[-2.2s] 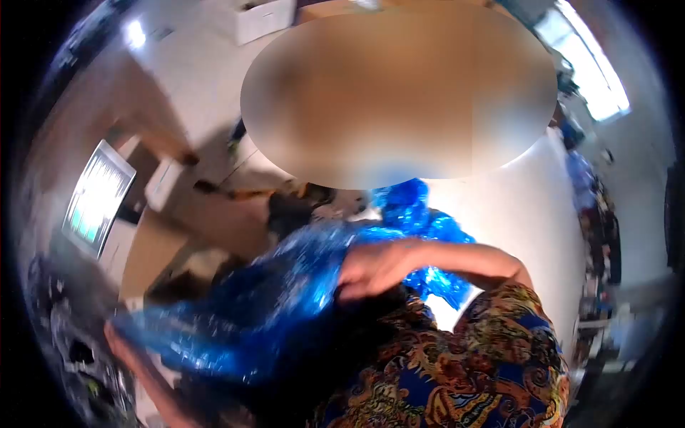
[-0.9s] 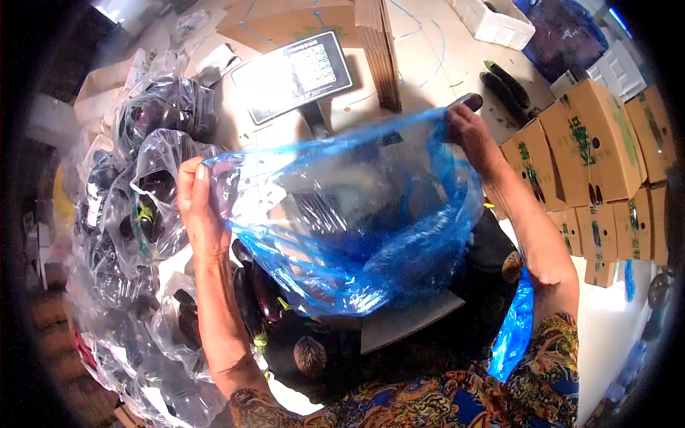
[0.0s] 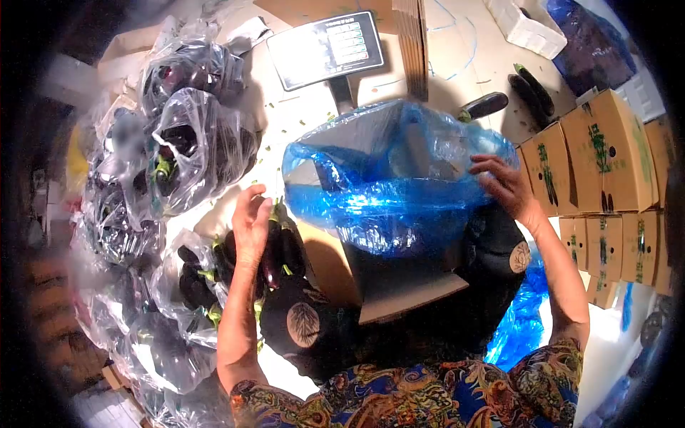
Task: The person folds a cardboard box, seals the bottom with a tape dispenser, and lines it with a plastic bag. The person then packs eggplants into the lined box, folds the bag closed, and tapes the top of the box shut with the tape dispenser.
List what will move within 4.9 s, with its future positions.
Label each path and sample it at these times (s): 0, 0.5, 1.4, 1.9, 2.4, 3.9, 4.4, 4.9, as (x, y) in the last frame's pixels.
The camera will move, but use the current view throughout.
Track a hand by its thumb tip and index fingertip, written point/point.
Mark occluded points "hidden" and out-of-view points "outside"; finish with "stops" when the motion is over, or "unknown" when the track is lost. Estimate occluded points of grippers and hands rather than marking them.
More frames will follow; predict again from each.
blue plastic bag: (391, 180) (390, 185) (378, 242) (375, 222) (374, 239) (379, 228) (375, 238) (375, 230)
open cardboard box: (385, 230) (385, 230) (385, 230) (385, 230) (385, 230) (381, 243) (381, 251) (380, 244)
left hand: (273, 206)/(266, 191) (317, 242)/(324, 231) (279, 309)/(289, 301) (307, 330)/(302, 326) (295, 327)/(293, 320) (307, 260)/(302, 240) (303, 267)/(304, 251) (307, 258)/(310, 241)
right hand: (479, 184)/(476, 166) (479, 235)/(484, 232) (483, 337)/(479, 330) (428, 353)/(433, 344) (426, 281)/(427, 261) (455, 215)/(447, 204) (451, 217)/(451, 195) (427, 144)/(423, 141)

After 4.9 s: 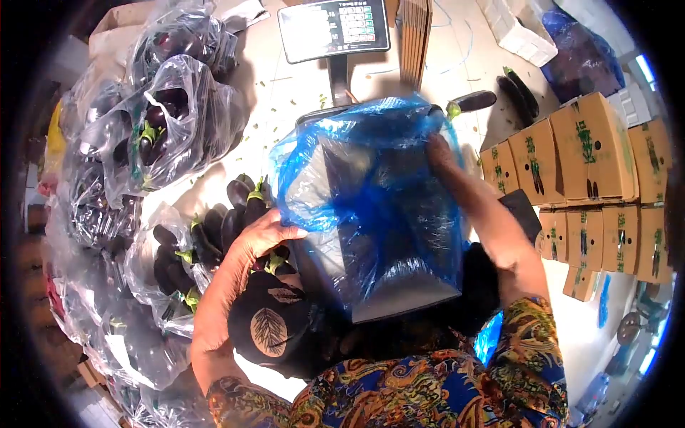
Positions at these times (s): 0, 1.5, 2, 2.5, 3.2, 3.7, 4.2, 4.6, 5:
blue plastic bag: (371, 205) (387, 196) (395, 199) (388, 201) (376, 201) (400, 199) (393, 198) (368, 190) (368, 194)
open cardboard box: (377, 219) (387, 209) stops
scarred purple eggplant: hidden hidden (233, 232) (235, 238) (237, 218) (394, 209) (400, 219) hidden hidden
left hand: (302, 231)/(304, 214) (286, 129)/(290, 131) (247, 227)/(233, 213) (241, 241)/(216, 225) (207, 204)/(250, 187) (404, 176)/(387, 167) (424, 194)/(412, 190) (256, 209)/(237, 200) (236, 223)/(235, 210)
right hand: (424, 126)/(419, 125) (428, 151)/(431, 140) (409, 198)/(401, 190) (405, 203)/(392, 197) (404, 121)/(402, 97) (395, 124)/(398, 102) (398, 114)/(404, 97) (370, 152)/(363, 140) (372, 172)/(367, 166)

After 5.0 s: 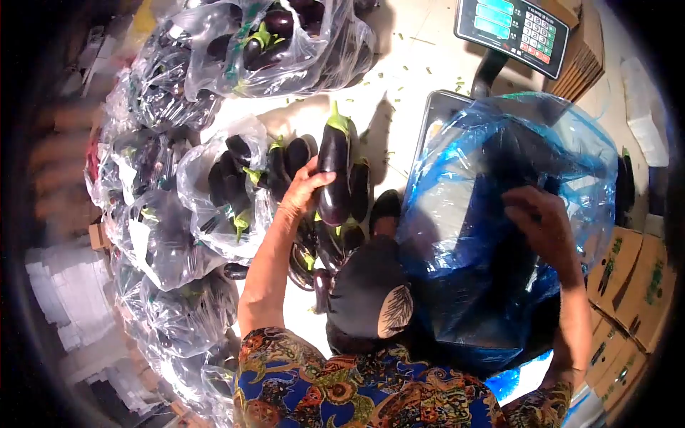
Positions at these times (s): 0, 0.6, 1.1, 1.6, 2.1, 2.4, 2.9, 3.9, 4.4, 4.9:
blue plastic bag: (498, 230) (521, 292) (492, 249) (486, 236) (488, 244) (488, 270) (527, 268) (526, 244) (524, 245) (482, 262)
purple eggplant: (334, 173) (536, 302) (510, 249) hidden hidden hidden hidden hidden hidden hidden
purple eggplant: (277, 171) (277, 171) (277, 171) (277, 171) (280, 177) (288, 206) (500, 329) (470, 209) hidden hidden
left hand: (334, 175)/(335, 158) (519, 280)/(591, 218) (451, 168)/(431, 126) (365, 165)/(360, 154) (278, 185)/(275, 177) (238, 224)/(298, 179) (513, 349)/(489, 254) (478, 222)/(467, 202) (495, 242)/(500, 233) (324, 178)/(318, 167)
right hand: (512, 210)/(509, 200) (577, 335)/(546, 261) (502, 242)/(510, 201) (469, 223)/(473, 189) (575, 177)/(574, 143) (524, 218)/(528, 186) (544, 163)/(567, 124) (582, 177)/(587, 164) (593, 169)/(607, 153) (570, 173)/(572, 155)

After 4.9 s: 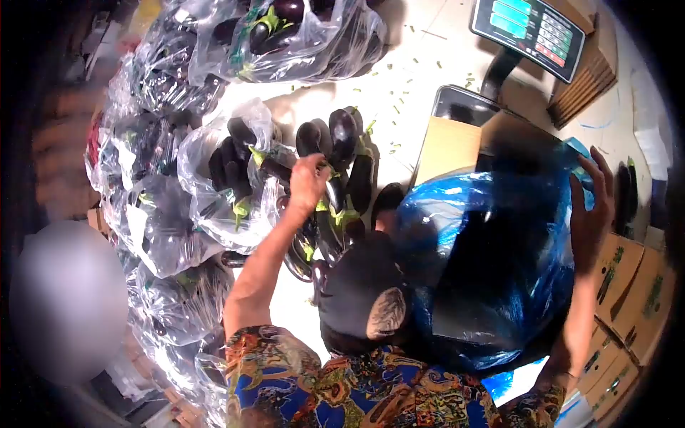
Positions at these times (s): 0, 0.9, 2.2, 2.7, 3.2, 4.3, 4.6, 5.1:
blue plastic bag: (487, 262) (487, 253) (557, 271) (501, 259) (489, 239) (527, 274) (530, 264) (505, 256)
purple eggplant: (361, 182) (377, 170) (489, 210) hidden hidden hidden hidden hidden
purple eggplant: (308, 141) (308, 141) (308, 141) (308, 141) (305, 140) (498, 239) (499, 237) hidden
left hand: (327, 168)/(322, 156) (382, 178)/(375, 159) (475, 216)/(490, 210) (320, 133)/(310, 123) (303, 150)/(303, 149) (504, 251)/(519, 255) (486, 268)/(493, 266) (343, 198)/(343, 193)
right hand: (581, 178)/(583, 160) (580, 169)/(577, 160) (607, 149)/(602, 146) (557, 154)/(563, 131) (544, 137)/(549, 127) (550, 148)/(556, 143) (553, 146)/(557, 141) (526, 242)/(534, 233)

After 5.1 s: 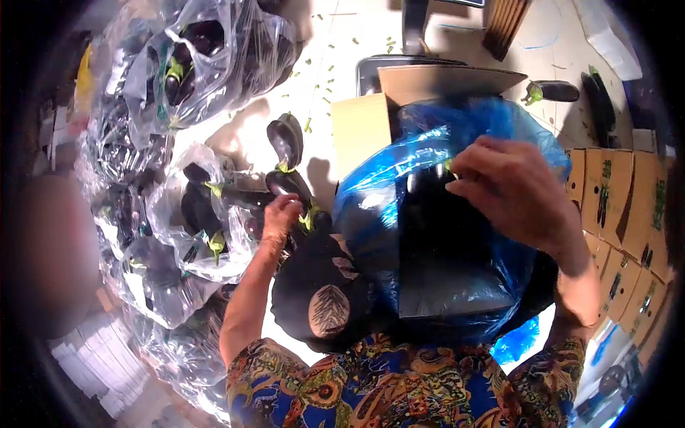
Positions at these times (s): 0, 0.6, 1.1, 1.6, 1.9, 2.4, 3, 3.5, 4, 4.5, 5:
blue plastic bag: (444, 219) (442, 206) (453, 212) (477, 212) (477, 207) (454, 208) (440, 191) (462, 185) (475, 189) (454, 207) (447, 206)
plump purple eggplant: (284, 142) (284, 142) (284, 142) (284, 142) (284, 142) (284, 142) (284, 135) (293, 146) (453, 149) (447, 151) (447, 151)
left hand: (297, 204)/(297, 199) (373, 186)/(385, 152) (407, 136)/(429, 112) (416, 138)/(429, 121) (416, 137)/(425, 125) (418, 148)/(427, 132) (303, 150)/(266, 143) (279, 193)/(295, 139) (476, 167)/(441, 116) (314, 143)/(323, 116) (310, 203)/(279, 203)
right hand: (464, 196)/(472, 183) (514, 69)/(516, 27) (479, 142)/(474, 133) (460, 168)/(454, 148) (460, 154)/(448, 138) (458, 147)/(446, 130) (484, 73)/(472, 48) (436, 71)/(451, 68) (449, 77)/(458, 64) (451, 79)/(455, 59) (456, 90)/(438, 49)

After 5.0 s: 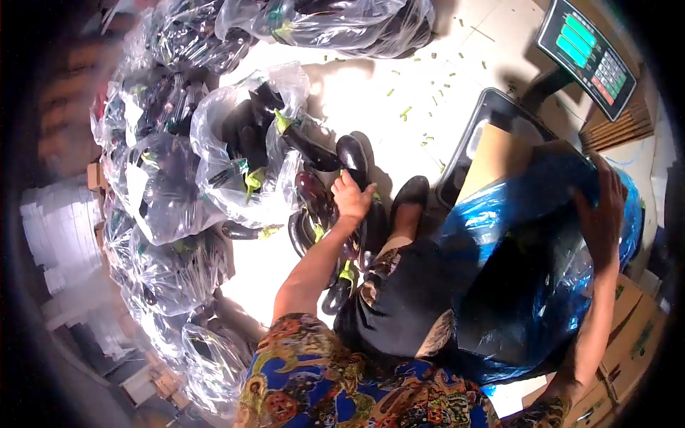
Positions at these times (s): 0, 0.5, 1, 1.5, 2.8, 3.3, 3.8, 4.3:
blue plastic bag: (530, 267) (531, 267) (525, 263) (521, 267) (527, 254) (555, 246) (534, 242) (507, 265)
purple eggplant: (352, 160) (384, 159) (386, 134) (385, 163) (519, 274) hidden hidden hidden
left hand: (370, 187)/(340, 171) (380, 181)/(368, 158) (358, 123)/(392, 134) (370, 167)/(384, 161) (488, 289)/(509, 292) (562, 242)/(581, 218) (548, 191)/(558, 156) (545, 220)/(547, 219)
right hand: (583, 186)/(595, 152) (586, 181)/(593, 153) (585, 181)/(596, 155) (584, 182)/(596, 155) (588, 191)/(604, 174) (643, 245)/(653, 232) (637, 236)/(638, 222) (553, 260)/(553, 238)

